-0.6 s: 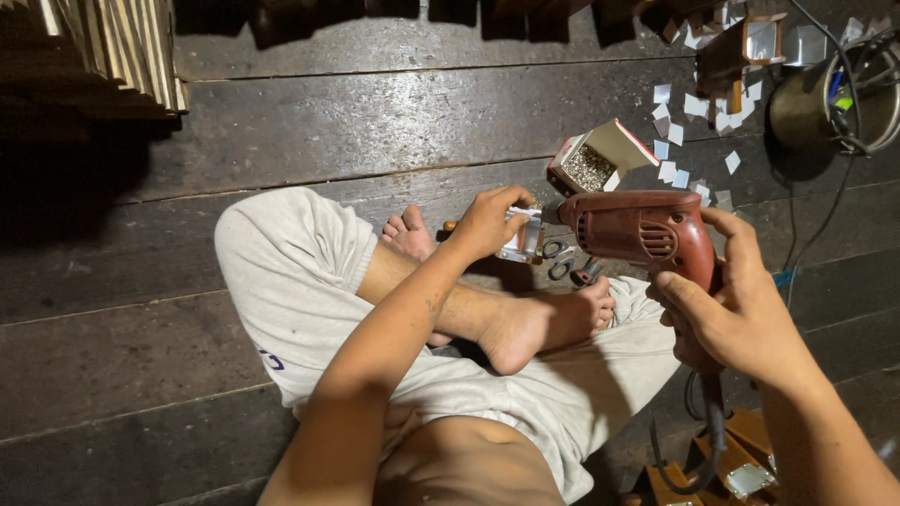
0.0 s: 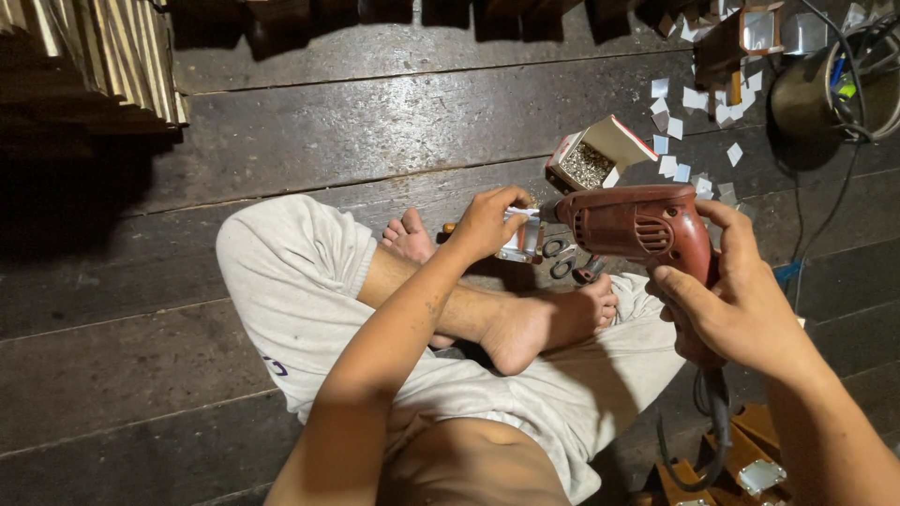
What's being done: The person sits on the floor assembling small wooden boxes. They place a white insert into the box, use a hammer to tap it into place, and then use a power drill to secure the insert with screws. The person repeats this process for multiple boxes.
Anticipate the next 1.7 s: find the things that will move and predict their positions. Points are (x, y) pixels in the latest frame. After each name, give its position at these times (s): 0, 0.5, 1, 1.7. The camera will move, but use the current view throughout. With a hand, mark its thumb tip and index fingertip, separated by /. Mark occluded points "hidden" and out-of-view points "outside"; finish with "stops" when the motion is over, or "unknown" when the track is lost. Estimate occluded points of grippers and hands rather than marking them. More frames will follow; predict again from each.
red power drill: (650, 233) (645, 229) (639, 222) (626, 226)
right hand: (665, 275)/(692, 205) (656, 267)/(684, 199) (648, 269)/(669, 186) (641, 271)/(654, 189)

